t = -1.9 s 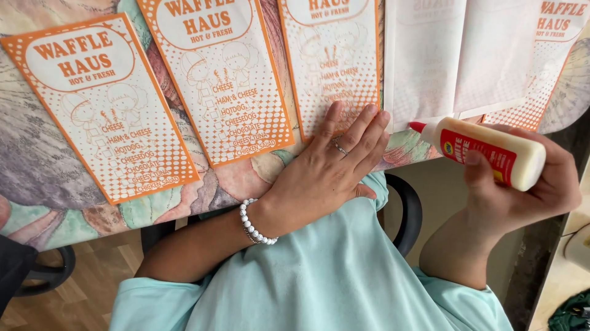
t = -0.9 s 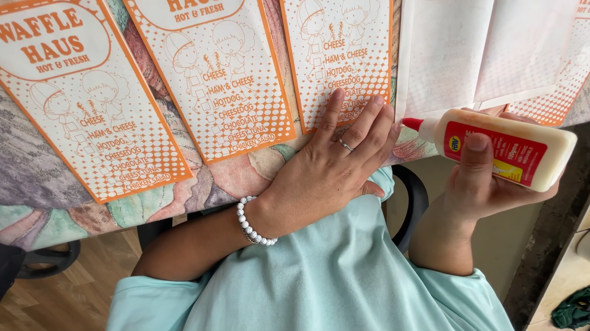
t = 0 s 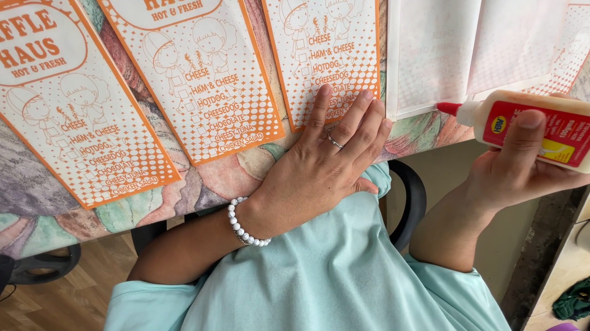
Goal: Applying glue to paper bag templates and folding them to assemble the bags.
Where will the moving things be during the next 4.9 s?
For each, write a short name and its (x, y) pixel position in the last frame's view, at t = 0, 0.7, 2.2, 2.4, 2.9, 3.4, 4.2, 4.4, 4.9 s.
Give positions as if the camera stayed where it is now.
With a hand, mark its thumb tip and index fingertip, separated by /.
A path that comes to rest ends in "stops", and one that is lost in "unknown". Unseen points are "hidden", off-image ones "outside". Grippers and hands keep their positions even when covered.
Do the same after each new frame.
white glue bottle with red cap: (533, 129) (559, 113) (578, 145) (526, 139) (499, 118) (510, 90) (513, 34) (519, 18) outside
left hand: (378, 190)/(390, 118) (377, 191)/(390, 119) (377, 191)/(391, 119) (379, 188)/(389, 119) (382, 189)/(381, 115) (382, 190)/(381, 114) (381, 189)/(378, 113) stops
right hand: (535, 116)/outside outside/(574, 115) outside (520, 127)/outside (479, 104)/(549, 118) (493, 75)/(584, 82) (505, 9)/(558, 8) outside outside

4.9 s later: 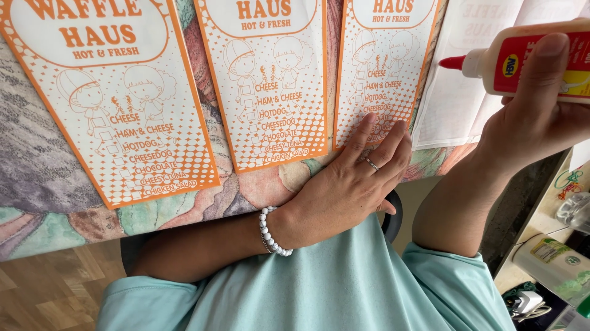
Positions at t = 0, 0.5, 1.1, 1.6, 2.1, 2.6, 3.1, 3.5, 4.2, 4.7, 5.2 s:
white glue bottle with red cap: (537, 63) (531, 31) outside outside outside outside outside outside outside stops
Waffle Haus paper bag template: (461, 97) (461, 97) (461, 97) (461, 97) (461, 97) (461, 97) (461, 97) (458, 67) (560, 125) (554, 164) (538, 180)
left hand: (397, 210)/(405, 145) (398, 210)/(404, 147) (400, 211)/(406, 148) (396, 212)/(413, 150) (394, 208)/(421, 150) (393, 211)/(418, 153) (484, 195)/(500, 141) (491, 23)/outside outside outside (563, 234)/(561, 225)
right hand: (557, 40)/(558, 51) (569, 8)/(580, 5) outside/(565, 13) outside outside outside outside outside outside outside outside

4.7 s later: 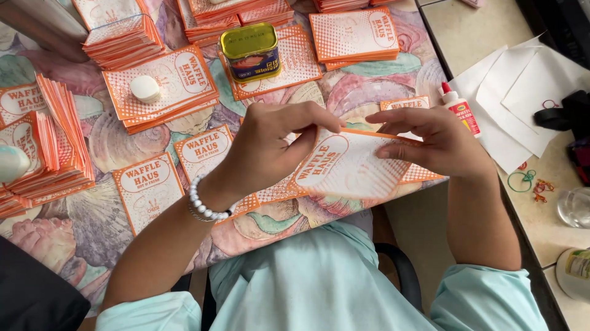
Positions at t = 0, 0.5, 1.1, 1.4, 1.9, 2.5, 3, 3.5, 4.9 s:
Waffle Haus paper bag template: (355, 164) (359, 175) (348, 182) (357, 193) (358, 196) (353, 182) (344, 179) stops
left hand: (318, 129)/(337, 127) (317, 187)/(311, 182) (322, 173)/(317, 161) (329, 176)/(327, 168) (327, 182)/(328, 176) (306, 159)/(303, 137) (306, 173)/(314, 148) (297, 174)/(312, 148) (293, 171)/(311, 146)
right hand: (385, 156)/(375, 118) (408, 194)/(434, 96) (370, 180)/(430, 113) (387, 176)/(465, 125) (399, 172)/(497, 130) (353, 138)/(379, 100) (328, 161)/(324, 149) (325, 164)/(323, 148) (356, 154)/(353, 135)

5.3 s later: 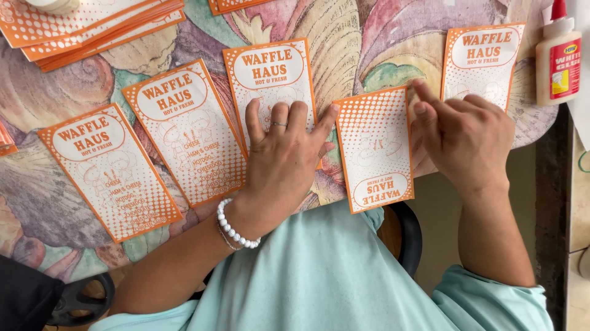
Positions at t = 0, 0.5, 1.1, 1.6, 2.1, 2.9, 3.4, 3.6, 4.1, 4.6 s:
Waffle Haus paper bag template: (374, 149) (372, 162) (427, 197) (394, 173) (412, 166) (371, 141) (371, 132) stops
left hand: (331, 140)/(335, 105) (362, 138)/(352, 99) (397, 204)/(388, 196) (330, 164)/(327, 158) (322, 173)/(318, 166) (304, 162)/(317, 132) (304, 162)/(313, 131) stops
right hand: (419, 99)/(416, 81) (390, 119)/(416, 112) (434, 205)/(505, 131) (430, 180)/(481, 90) (475, 152)/(561, 112) (371, 145)/(375, 122) (329, 156)/(328, 130) (331, 156)/(332, 128) (337, 152)/(340, 122) (351, 144)/(354, 115)

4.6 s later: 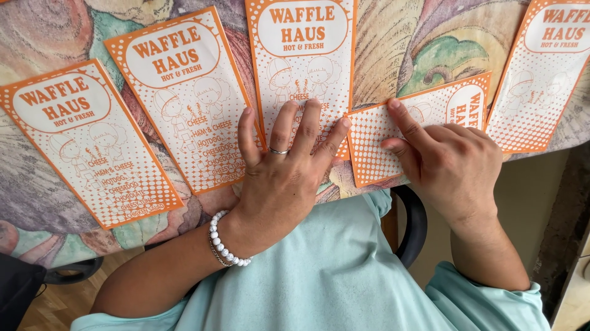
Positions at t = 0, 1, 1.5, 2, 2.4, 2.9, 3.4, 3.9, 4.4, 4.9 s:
Waffle Haus paper bag template: (417, 127) (415, 131) (412, 126) (414, 129) (423, 134) (420, 168) (381, 192) (355, 183) (353, 188) (374, 209)
left hand: (330, 152)/(344, 120) (327, 151)/(344, 119) (331, 149)/(344, 116) (332, 149)/(345, 118) (359, 163)/(348, 130) (351, 156)/(341, 135) (339, 196)/(309, 137) (305, 188)/(280, 135) (303, 195)/(278, 140) (304, 221)/(293, 184)
right hand: (386, 136)/(392, 102) (431, 116)/(438, 84) (460, 103)/(465, 77) (445, 110)/(447, 83) (468, 132)/(481, 138) (414, 201)/(406, 194) (384, 224)/(387, 229) (438, 144)/(451, 128) (460, 132)/(456, 138) (455, 218)/(491, 191)

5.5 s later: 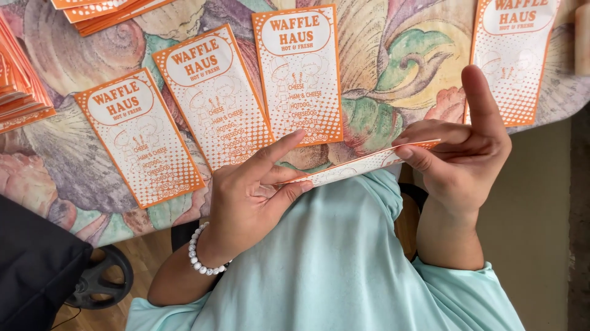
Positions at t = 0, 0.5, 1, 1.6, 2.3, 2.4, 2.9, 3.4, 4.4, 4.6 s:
Waffle Haus paper bag template: (360, 165) (366, 174) (433, 95) (395, 136) (390, 133) (391, 132) (391, 131) (391, 131) (395, 135) (394, 130)
left hand: (310, 182)/(295, 134) (317, 178)/(309, 132) (378, 135)/(393, 108) (355, 170)/(361, 132) (352, 175)/(358, 130) (351, 175)/(358, 131) (351, 175)/(358, 130) (354, 179)/(359, 131) (350, 178)/(357, 131) (350, 177)/(357, 130)
right hand: (401, 149)/(475, 72) (438, 139)/(513, 72) (515, 81)/(501, 91) (403, 147)/(401, 119) (388, 136)/(373, 114) (390, 135)/(375, 114) (397, 131)/(381, 111) (416, 133)/(401, 111) (445, 126)/(426, 106) (451, 129)/(431, 108)

